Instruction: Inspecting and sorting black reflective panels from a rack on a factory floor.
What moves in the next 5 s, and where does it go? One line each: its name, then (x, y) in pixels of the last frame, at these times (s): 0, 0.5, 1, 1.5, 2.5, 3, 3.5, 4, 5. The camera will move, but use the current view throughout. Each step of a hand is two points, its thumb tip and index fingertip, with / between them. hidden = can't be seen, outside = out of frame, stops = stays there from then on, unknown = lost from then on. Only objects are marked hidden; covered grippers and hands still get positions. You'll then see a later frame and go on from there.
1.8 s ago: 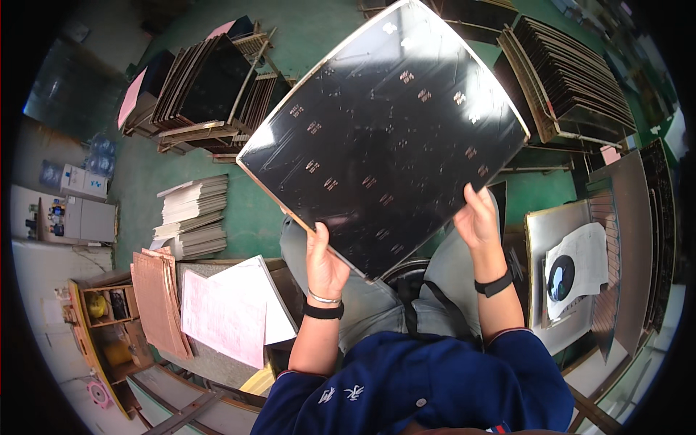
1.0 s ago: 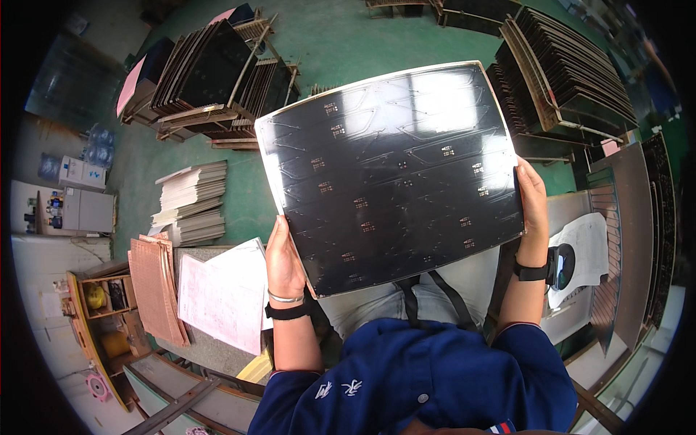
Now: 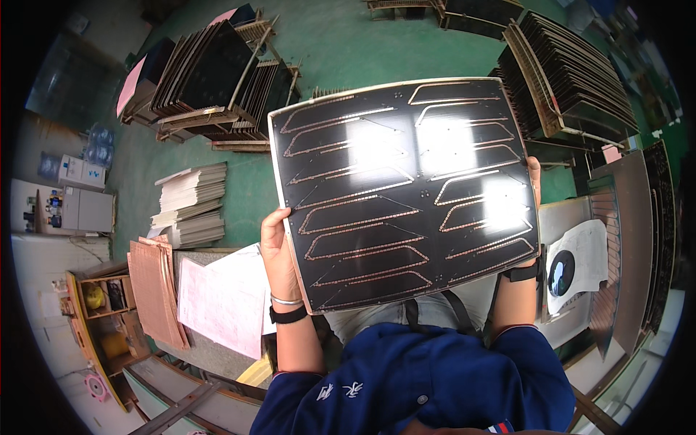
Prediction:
black glossy panel with copper traces: (407, 191) (415, 182) (406, 155) (423, 115) (369, 129) hidden hidden hidden hidden
black glossy panel with copper traces: hidden hidden hidden hidden hidden (374, 136) (376, 113) (318, 140) (362, 212)
left hand: (298, 227)/(290, 213) (289, 228)/(289, 212) (305, 214)/(310, 200) (328, 219)/(332, 212) (313, 226)/(318, 220) (315, 227)/(319, 220) (318, 220)/(323, 213) (295, 229)/(290, 208) (256, 261)/(264, 241)
right hand: (531, 161)/(516, 151) (544, 173)/(531, 162) (493, 191)/(469, 174) (457, 155)/(460, 133) (371, 151)/(376, 141) (370, 161)/(378, 153) (409, 113)/(417, 118) (435, 167)/(420, 156) (495, 149)/(476, 136)

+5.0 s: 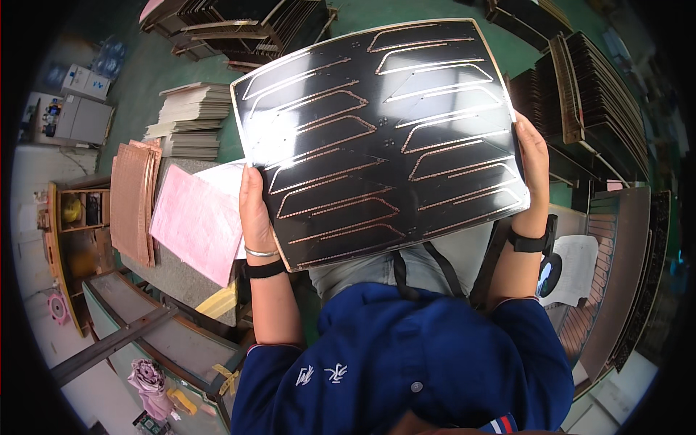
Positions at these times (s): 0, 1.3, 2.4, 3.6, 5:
black glossy panel with copper traces: (381, 139) (378, 144) (388, 135) (416, 132) (437, 73)
left hand: (252, 168)/(265, 149) (256, 160)/(271, 144) (254, 168)/(258, 149) (280, 164)/(281, 137) (362, 148)/(371, 140)
right hand: (520, 122)/(504, 107) (512, 124)/(496, 111) (514, 129)/(500, 114) (528, 129)/(528, 118) (480, 139)/(469, 124)

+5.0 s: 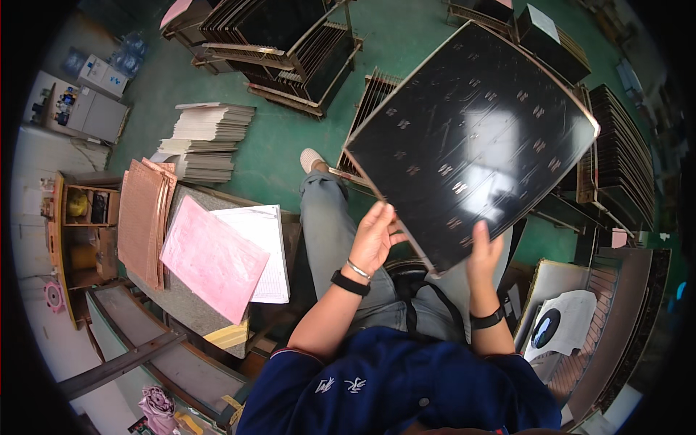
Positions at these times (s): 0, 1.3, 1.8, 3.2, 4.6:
black glossy panel with copper traces: hidden (411, 139) (456, 135) (421, 192) (396, 131)
left hand: (386, 209)/(396, 202) (333, 212)/(338, 207) (335, 193)/(343, 190) (295, 234)/(312, 213) (337, 233)/(346, 208)
right hand: (502, 215)/(492, 196) (398, 161)/(406, 164) (523, 159)/(514, 161) (578, 219)/(567, 192) (500, 214)/(490, 186)

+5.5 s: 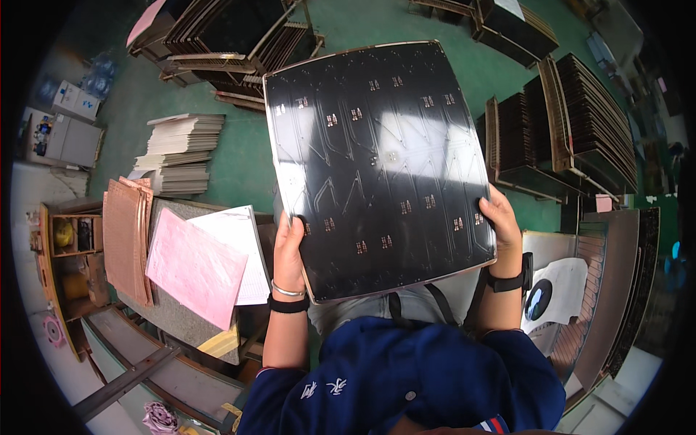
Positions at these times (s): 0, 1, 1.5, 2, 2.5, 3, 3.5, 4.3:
black glossy panel with copper traces: (381, 169) (398, 107) (377, 113) hidden hidden hidden hidden hidden
black glossy panel with copper traces: hidden hidden hidden (375, 123) (395, 108) (357, 135) (374, 168) (400, 197)
left hand: (296, 219)/(301, 197) (294, 202)/(299, 195) (291, 205)/(296, 198) (294, 207)/(298, 198) (311, 189)/(319, 180) (286, 219)/(287, 194) (259, 223)/(264, 203) (264, 228)/(264, 209)
right hand: (481, 199)/(465, 183) (404, 142)/(413, 122) (376, 131)/(382, 116) (362, 146)/(370, 148) (469, 139)/(460, 131) (512, 159)/(505, 140) (539, 178)/(527, 152) (530, 173)/(518, 162)

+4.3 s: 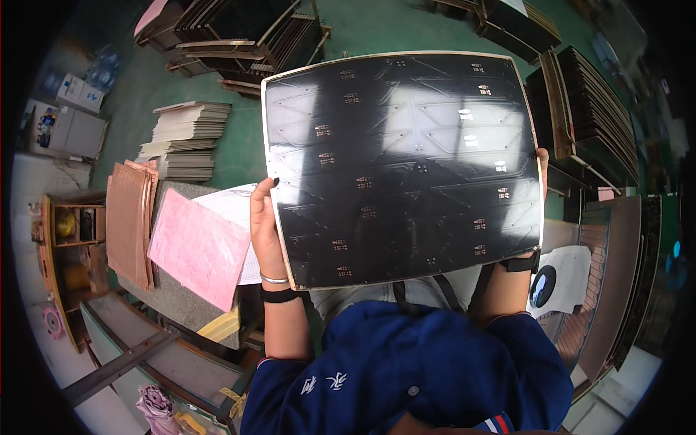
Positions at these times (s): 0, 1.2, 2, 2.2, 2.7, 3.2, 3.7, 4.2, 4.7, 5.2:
black glossy panel with copper traces: (407, 167) (405, 153) (427, 89) (425, 82) (390, 97) (386, 98) (375, 106) hidden hidden hidden
black glossy panel with copper traces: hidden hidden hidden hidden hidden hidden hidden (377, 109) (374, 102) (386, 80)
left hand: (271, 198)/(271, 180) (284, 205)/(262, 175) (371, 180)/(377, 173) (337, 191)/(340, 184) (299, 183)/(304, 177) stops
right hand: (532, 151)/(520, 140) (535, 154)/(519, 132) (461, 147)/(456, 136) (430, 124)/(433, 122) (389, 117)/(395, 109) (389, 119)/(393, 112) (368, 131)/(377, 121) (365, 131)/(374, 127) (372, 124)/(377, 128) (460, 146)/(452, 131)

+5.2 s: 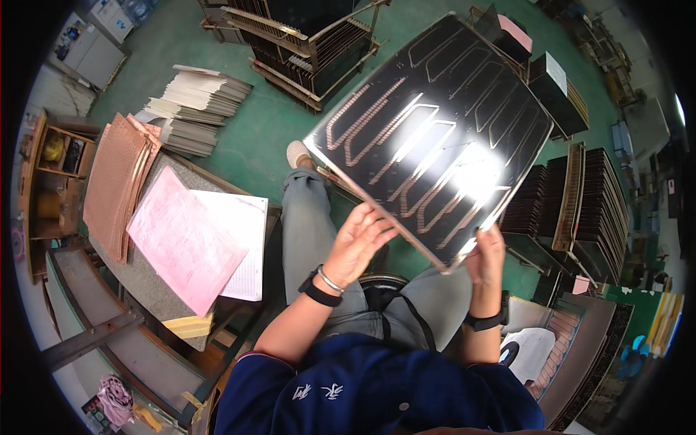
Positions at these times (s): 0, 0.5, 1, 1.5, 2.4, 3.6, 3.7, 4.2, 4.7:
black glossy panel with copper traces: (437, 141) (411, 201) (423, 225) (417, 253) (417, 181) (417, 166) (416, 169) (409, 170) (465, 150)
left hand: (372, 225)/(380, 201) (290, 233)/(295, 204) (282, 249)/(284, 239) (305, 252)/(282, 212) (316, 250)/(311, 210) (322, 248)/(321, 208) (321, 247)/(320, 206) unknown
right hand: (482, 229)/(477, 210) (543, 245)/(538, 219) (531, 255)/(536, 242) (541, 256)/(530, 228) (489, 285)/(486, 252) (488, 270)/(484, 242) (487, 269)/(485, 242) (486, 269)/(478, 247) (480, 194)/(476, 191)

